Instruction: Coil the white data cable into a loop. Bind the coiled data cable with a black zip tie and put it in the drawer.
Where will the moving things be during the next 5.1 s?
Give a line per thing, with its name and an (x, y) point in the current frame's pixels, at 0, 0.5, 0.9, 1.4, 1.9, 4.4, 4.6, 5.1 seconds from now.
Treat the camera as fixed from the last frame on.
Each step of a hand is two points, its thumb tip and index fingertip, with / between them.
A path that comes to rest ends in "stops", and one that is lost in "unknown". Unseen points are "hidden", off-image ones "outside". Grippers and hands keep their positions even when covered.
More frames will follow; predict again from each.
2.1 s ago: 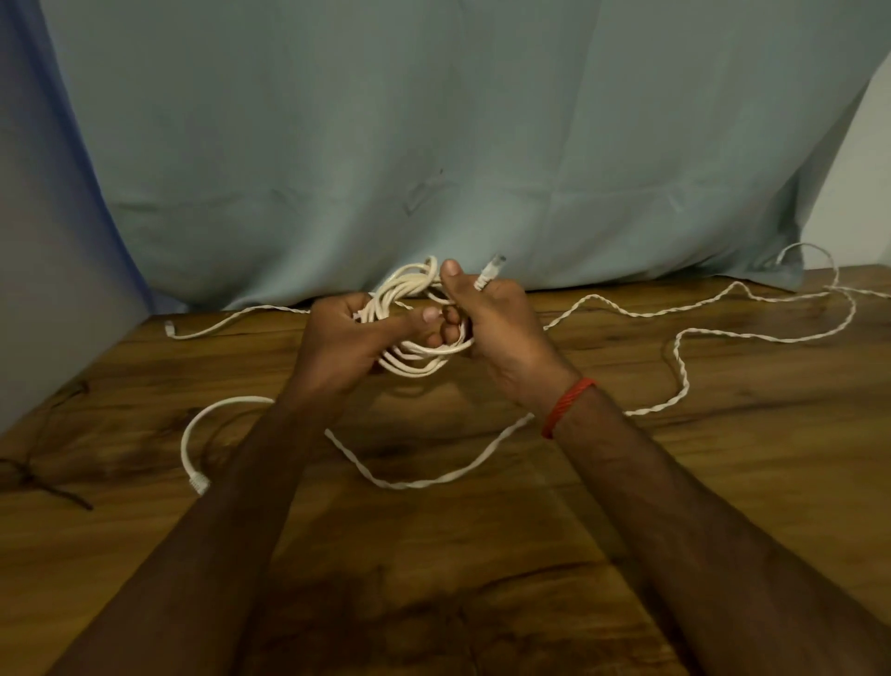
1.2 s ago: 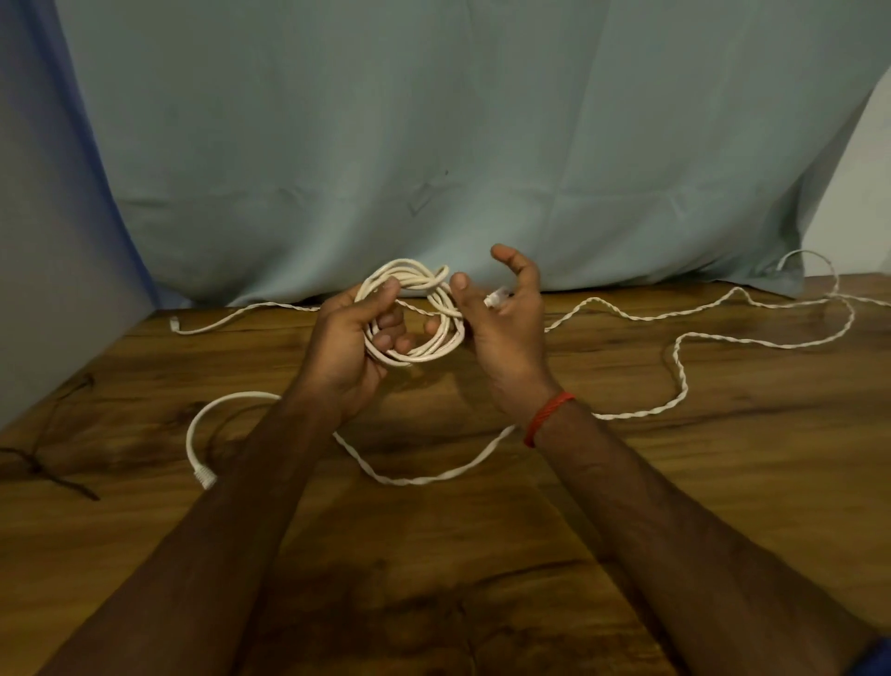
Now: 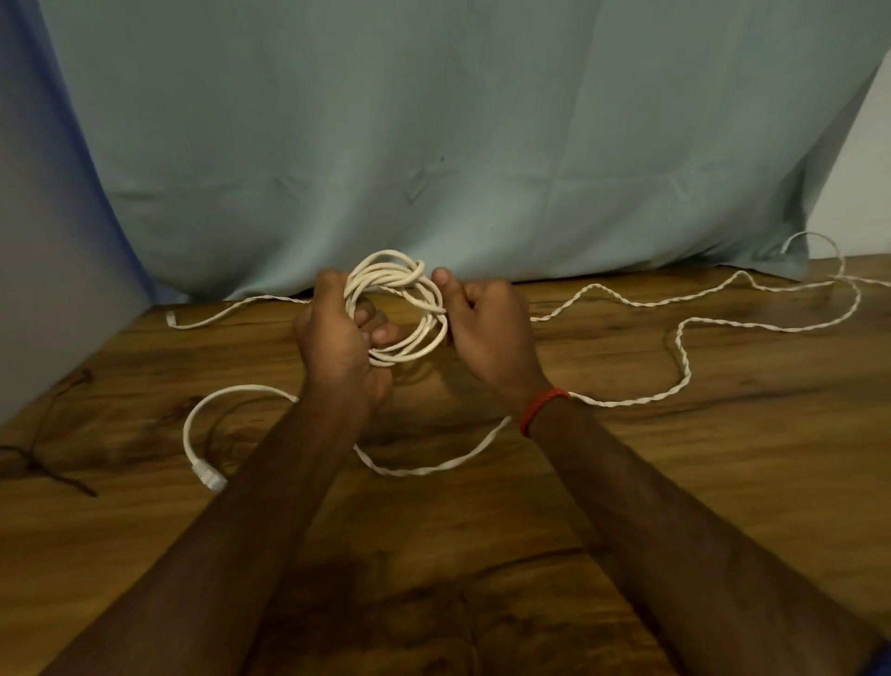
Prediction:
white data cable: (395, 307) (396, 285) (447, 282) (412, 324) (419, 325) (330, 334) (326, 333) (363, 362)
black zip tie: hidden hidden hidden hidden outside (191, 279) (348, 284) (375, 288)
left hand: (348, 276)/(362, 290) (345, 256)/(368, 272) (396, 282)/(413, 285) (397, 266)/(405, 324) (395, 291)/(381, 319) (286, 293)/(302, 310) (290, 277)/(308, 328) (337, 305)/(348, 357)
right hand: (439, 267)/(454, 329) (413, 276)/(397, 301) (479, 264)/(478, 293) (431, 300)/(450, 320) (437, 306)/(457, 328) (161, 214)/(139, 207) (358, 257)/(340, 257) (382, 283)/(370, 278)

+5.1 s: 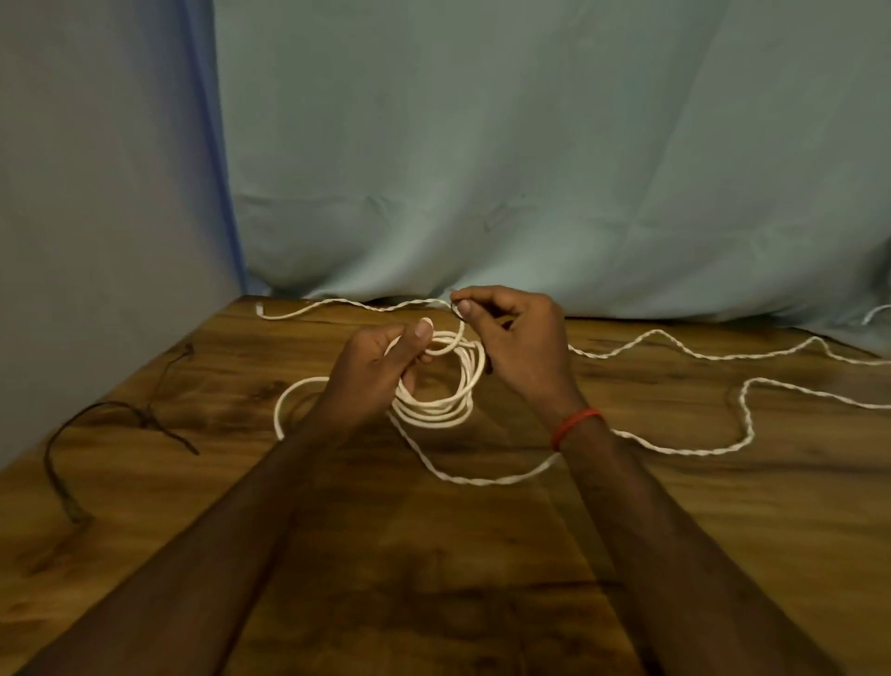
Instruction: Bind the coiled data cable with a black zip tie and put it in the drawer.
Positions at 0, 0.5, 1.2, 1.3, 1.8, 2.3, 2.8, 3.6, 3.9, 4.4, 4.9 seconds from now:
white data cable: (437, 374) (427, 370) (438, 386) (437, 383) (456, 402) (452, 397) (437, 390) (437, 369) (431, 367) (434, 325) (423, 341)
black zip tie: (458, 308) (462, 343) (463, 328) (464, 323) (527, 311) (494, 335) (454, 362) (457, 374) (430, 366) (456, 356) (419, 338)
left hand: (424, 319)/(423, 367) (414, 318)/(422, 344) (433, 336)/(424, 375) (431, 330)/(422, 376) (473, 381)/(467, 369) (460, 361)/(449, 377) (445, 353)/(433, 360) (433, 347)/(451, 326) (419, 312)/(442, 337) (422, 315)/(422, 295) (397, 298)/(420, 284)
right hand: (464, 305)/(454, 299) (448, 328)/(442, 312) (456, 303)/(452, 300) (460, 297)/(456, 293) (512, 302)/(515, 296) (491, 324)/(489, 331) (426, 349)/(433, 344) (453, 363)/(449, 362) (444, 353)/(458, 363) (421, 362)/(425, 368) (428, 339)/(415, 329)

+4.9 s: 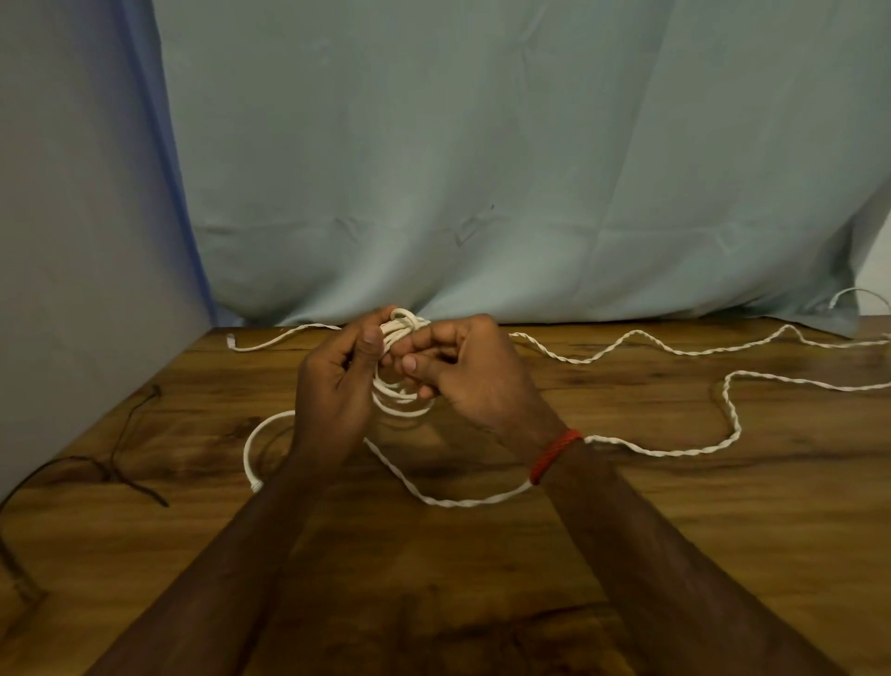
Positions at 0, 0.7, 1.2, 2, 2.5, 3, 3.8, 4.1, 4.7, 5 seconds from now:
white data cable: (402, 365) (401, 378) (393, 394) (404, 400) (406, 407) (418, 409) (409, 405) (420, 405) stops
black zip tie: (397, 362) (408, 348) (399, 339) (404, 338) (399, 351) (421, 359) (410, 358) (419, 353) (402, 359) (412, 357)
left hand: (371, 323)/(394, 307) (388, 332)/(390, 298) (373, 329)/(382, 323) (382, 333)/(391, 326) (398, 344)/(407, 328) (419, 359)/(416, 320) (399, 342)/(401, 332) (411, 345)/(416, 345) (390, 348)/(405, 340) (398, 346)/(418, 332)
right hand: (407, 362)/(392, 353) (416, 358)/(420, 354) (386, 374)/(395, 359) (411, 350)/(403, 329) (414, 338)/(411, 323) (429, 344)/(435, 330) (414, 341)/(414, 335) (432, 315)/(435, 326) (407, 335)/(407, 341) (427, 314)/(427, 324)

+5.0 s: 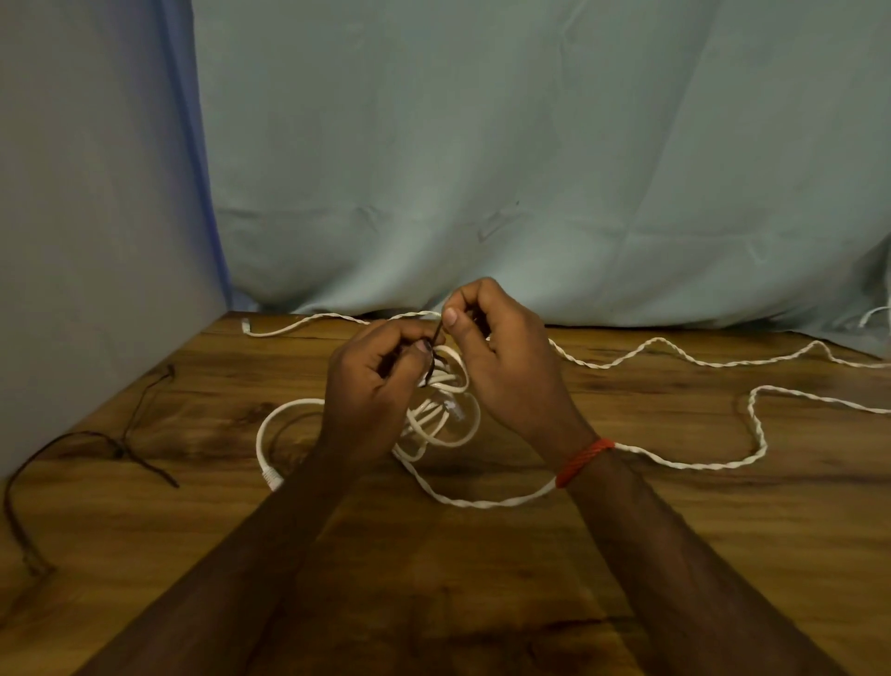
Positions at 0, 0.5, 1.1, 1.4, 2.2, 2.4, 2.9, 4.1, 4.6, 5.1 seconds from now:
white data cable: (437, 400) (430, 391) (432, 402) (431, 407) (433, 404) (434, 412) (427, 402) (425, 401) (417, 398) (416, 387)
black zip tie: (433, 351) (427, 346) (423, 370) (423, 372) (435, 344) (437, 368) (437, 358) (430, 353) (421, 353) (429, 350)
left hand: (419, 339)/(440, 326) (413, 324)/(423, 324) (408, 331)/(415, 340) (416, 330)/(420, 335) (417, 332)/(436, 324) (429, 337)/(444, 322) (428, 347)/(433, 345) (419, 339)/(421, 331) (414, 332)/(414, 323) (422, 341)/(424, 330)
right hand: (450, 308)/(450, 318) (437, 323)/(437, 331) (423, 341)/(415, 344) (424, 351)/(424, 340) (434, 356)/(439, 326) (444, 353)/(443, 338) (443, 354)/(449, 329) (436, 351)/(431, 349) (431, 346)/(425, 345) (428, 354)/(430, 362)

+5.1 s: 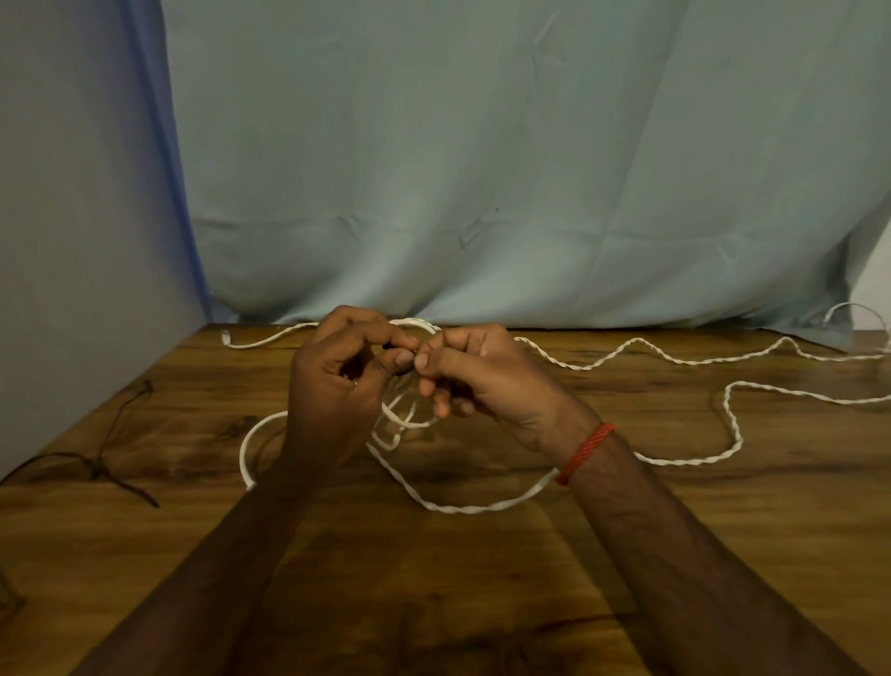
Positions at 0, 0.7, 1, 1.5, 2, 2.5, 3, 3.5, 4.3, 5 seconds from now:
white data cable: (402, 394) (408, 395) (408, 396) (405, 386) (394, 387) (386, 380) (374, 364) (352, 358) (365, 358) (393, 365)
black zip tie: (415, 357) (407, 350) (406, 350) (386, 338) (376, 336) (363, 327) (348, 320) (321, 315) (339, 317) (371, 321)
left hand: (408, 348)/(409, 337) (395, 338)/(392, 331) (399, 338)/(393, 330) (367, 324)/(377, 324) (356, 314)/(371, 321) (342, 313)/(352, 314) (322, 307)/(323, 312) (296, 306)/(307, 309) (311, 307)/(312, 313) (342, 305)/(341, 310)
right hand: (413, 361)/(416, 369) (419, 349)/(415, 333) (410, 355)/(410, 338) (460, 308)/(443, 290) (407, 374)/(400, 355) (445, 396)/(435, 392) (413, 390)/(411, 380) (431, 395)/(424, 387) (415, 316)/(403, 324) (465, 298)/(445, 322)

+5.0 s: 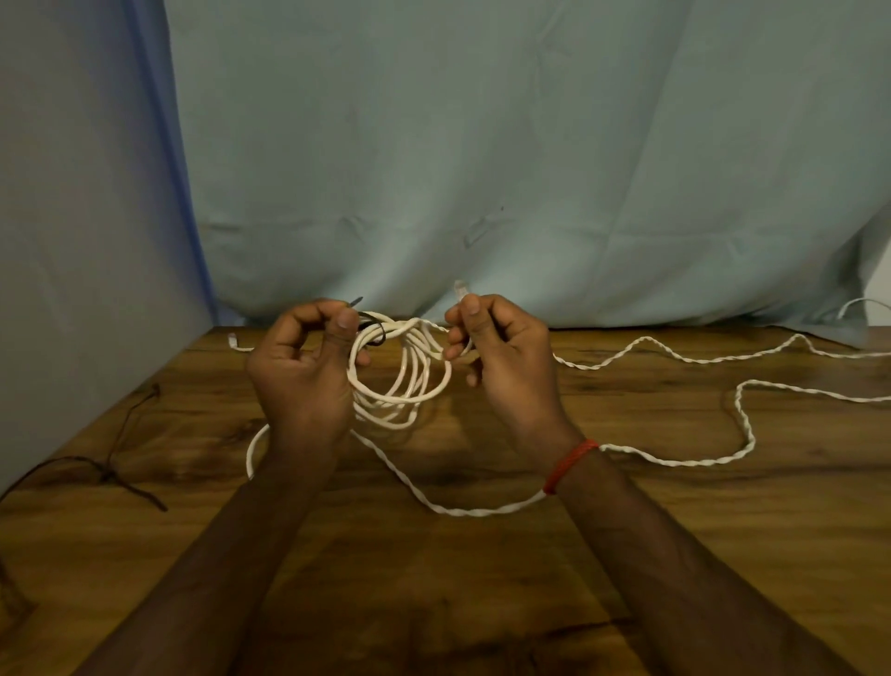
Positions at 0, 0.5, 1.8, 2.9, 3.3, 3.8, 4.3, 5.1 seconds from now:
white data cable: (398, 368) (372, 352) (404, 353) (377, 357) (383, 359) (393, 364) (389, 359) (360, 348)
black zip tie: (376, 323) (342, 315) (373, 313) (345, 310) (371, 319) (381, 321) (365, 315) (335, 306)
left hand: (346, 308)/(346, 313) (314, 310)/(323, 310) (345, 304)/(341, 308) (320, 291)/(316, 296) (341, 300)/(345, 307) (352, 300)/(353, 306) (333, 300)/(335, 306) (305, 296)/(301, 303)
right hand: (470, 299)/(450, 323) (444, 336)/(424, 335) (390, 366)/(402, 339) (449, 336)/(465, 329) (410, 352)/(407, 366) (396, 374)/(410, 380) (414, 350)/(419, 383) (403, 346)/(391, 324)

